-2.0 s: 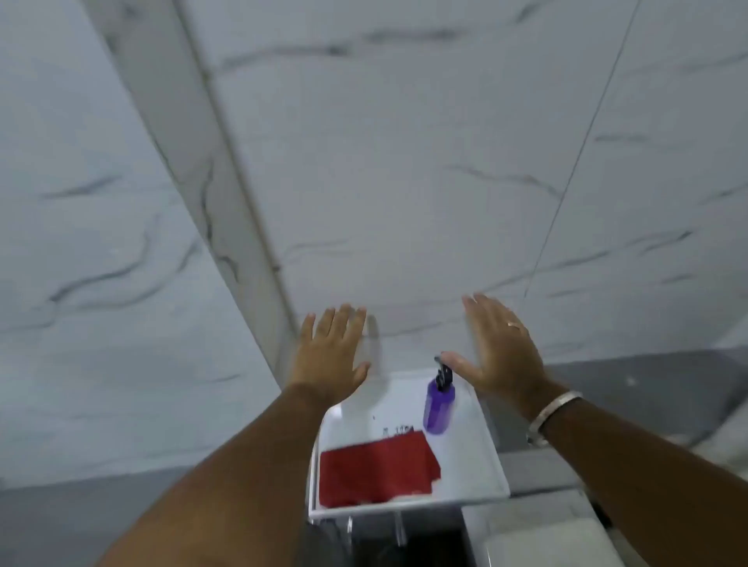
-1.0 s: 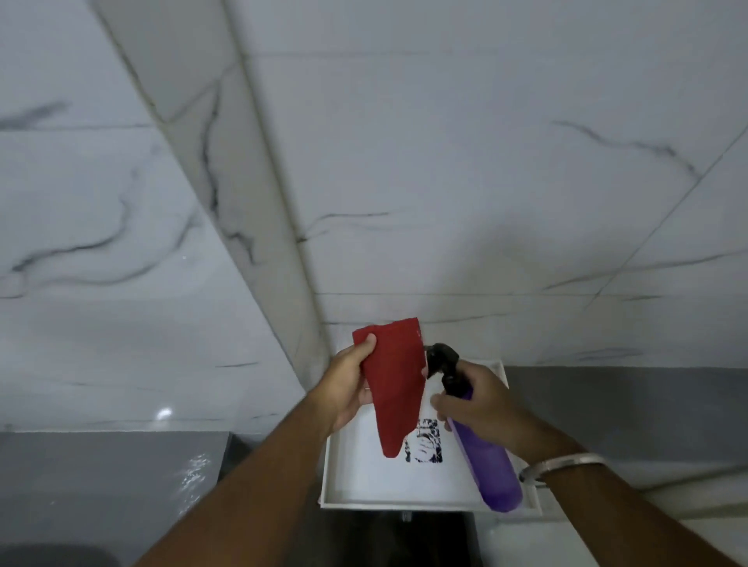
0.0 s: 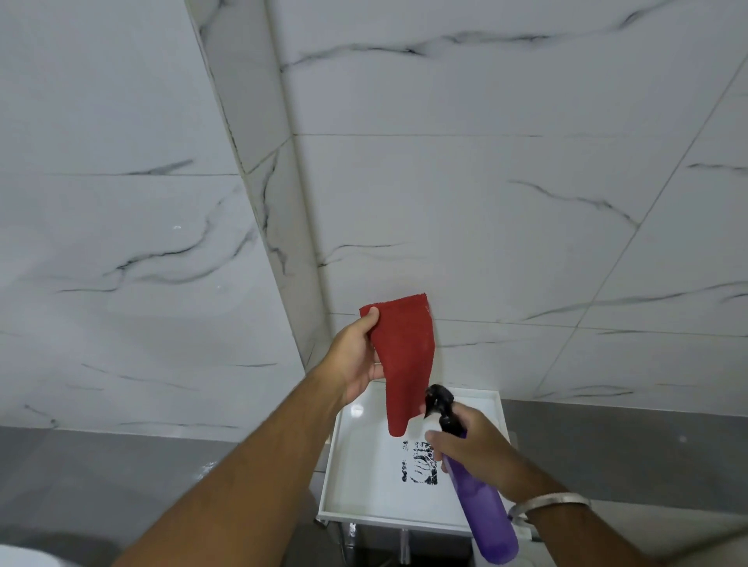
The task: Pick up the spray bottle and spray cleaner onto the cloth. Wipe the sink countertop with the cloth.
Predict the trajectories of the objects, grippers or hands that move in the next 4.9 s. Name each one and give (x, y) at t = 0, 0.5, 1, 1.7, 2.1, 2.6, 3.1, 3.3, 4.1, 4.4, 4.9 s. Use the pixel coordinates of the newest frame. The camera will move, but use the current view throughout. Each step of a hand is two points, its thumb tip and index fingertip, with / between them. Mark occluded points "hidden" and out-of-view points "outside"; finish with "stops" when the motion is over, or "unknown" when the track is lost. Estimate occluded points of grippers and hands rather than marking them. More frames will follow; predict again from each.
red cloth: (404, 354) (408, 360) (408, 356) (361, 421) (202, 455) (131, 455) (153, 474) (143, 476) (158, 491) (141, 564) (148, 557)
purple spray bottle: (472, 482) (466, 424) (476, 471) (468, 420) (468, 420) hidden hidden hidden hidden hidden hidden
left hand: (377, 311)/(400, 320) (378, 308)/(402, 320) (370, 310)/(392, 316) (358, 388)/(346, 373) (254, 430)/(238, 432) (124, 462)/(132, 451) (55, 490)/(51, 467) (49, 489)/(47, 465) (50, 488)/(49, 464) (52, 490)/(46, 465) (37, 502)/(16, 471)
right hand: (429, 433)/(429, 429) (424, 366)/(426, 370) (422, 423)/(431, 428) (446, 414)/(501, 404) (304, 531)/(333, 438) (207, 441)/(203, 433) (202, 493)/(187, 461) (169, 523)/(156, 486) (203, 501)/(184, 474) outside/(146, 565) (207, 554)/(178, 532)

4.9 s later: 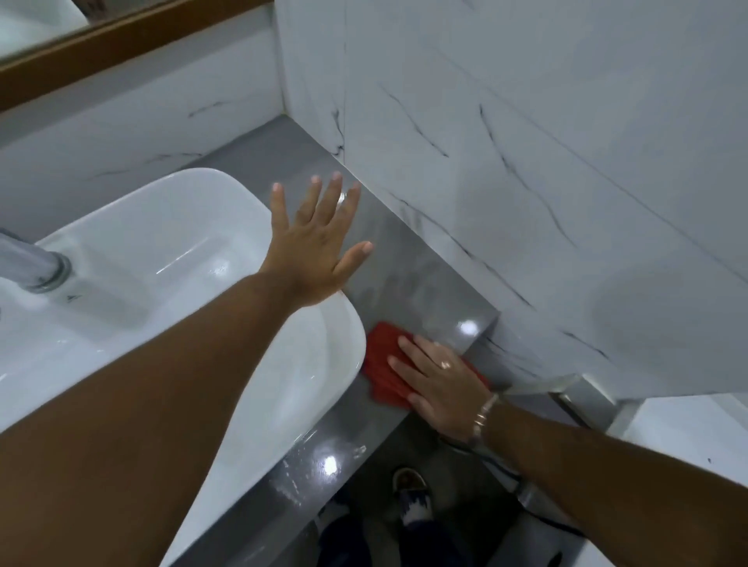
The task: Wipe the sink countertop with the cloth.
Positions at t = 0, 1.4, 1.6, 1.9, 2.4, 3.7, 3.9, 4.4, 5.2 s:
red cloth: (403, 366) (308, 467) (363, 410) outside (384, 393) (215, 566) outside outside outside
left hand: (362, 247)/(346, 193) outside/(25, 514) outside/(25, 519) outside/(25, 523) outside/(42, 516) outside outside outside outside
right hand: (425, 390)/(410, 349) (325, 469)/(320, 422) (347, 429)/(361, 383) outside (354, 389)/(377, 349) outside/(220, 547) outside/(175, 560) outside outside

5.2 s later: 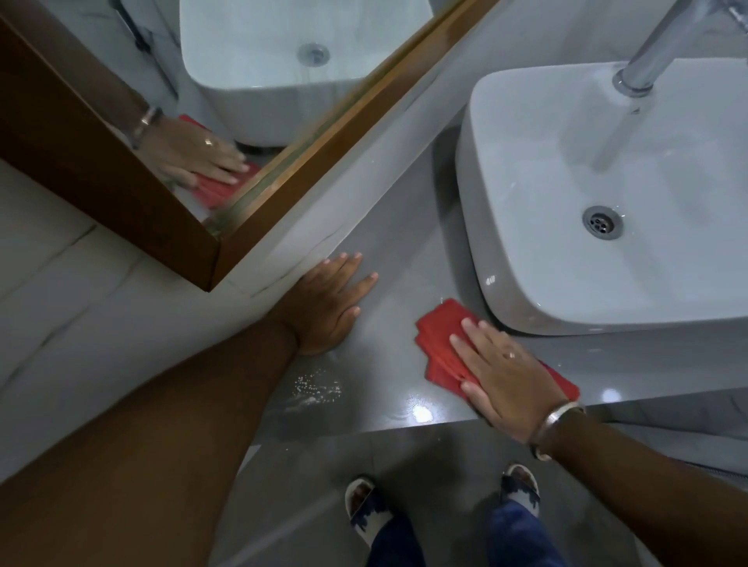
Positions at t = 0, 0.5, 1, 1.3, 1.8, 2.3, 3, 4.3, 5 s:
red cloth: (470, 357) (448, 334) (457, 327) (411, 335) (295, 398) (261, 422) (321, 405) (359, 338) (380, 424)
left hand: (354, 308)/(366, 274) (357, 312)/(368, 278) (210, 422)/(123, 353) unknown
right hand: (459, 376)/(460, 329) (418, 356)/(437, 313) (424, 370)/(432, 329) (387, 361)/(396, 320) (298, 423)/(288, 376) (278, 434)/(236, 408) (324, 434)/(316, 385) (346, 355)/(323, 308) (409, 389)/(408, 375)

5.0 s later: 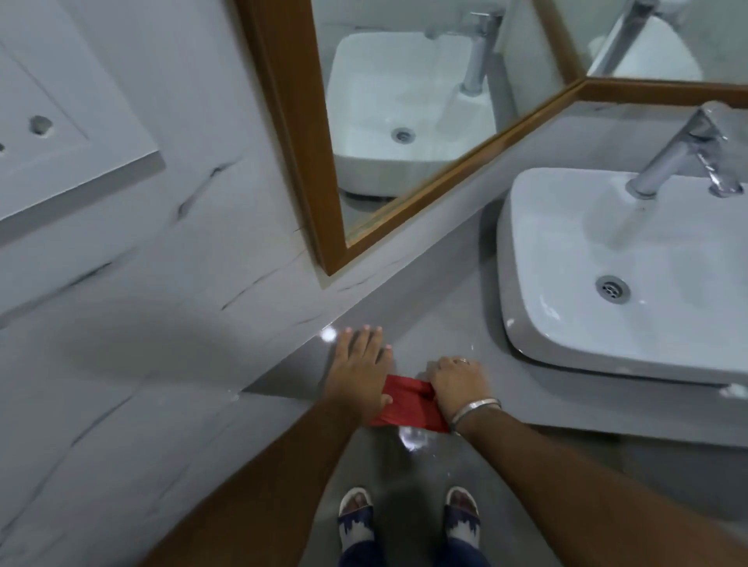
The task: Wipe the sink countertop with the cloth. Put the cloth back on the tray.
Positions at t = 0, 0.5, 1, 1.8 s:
red cloth: (409, 403) (590, 469) outside outside
left hand: (389, 392)/(385, 347) (552, 431)/(557, 425) outside outside
right hand: (435, 380)/(435, 372) (633, 492)/(624, 474) outside outside

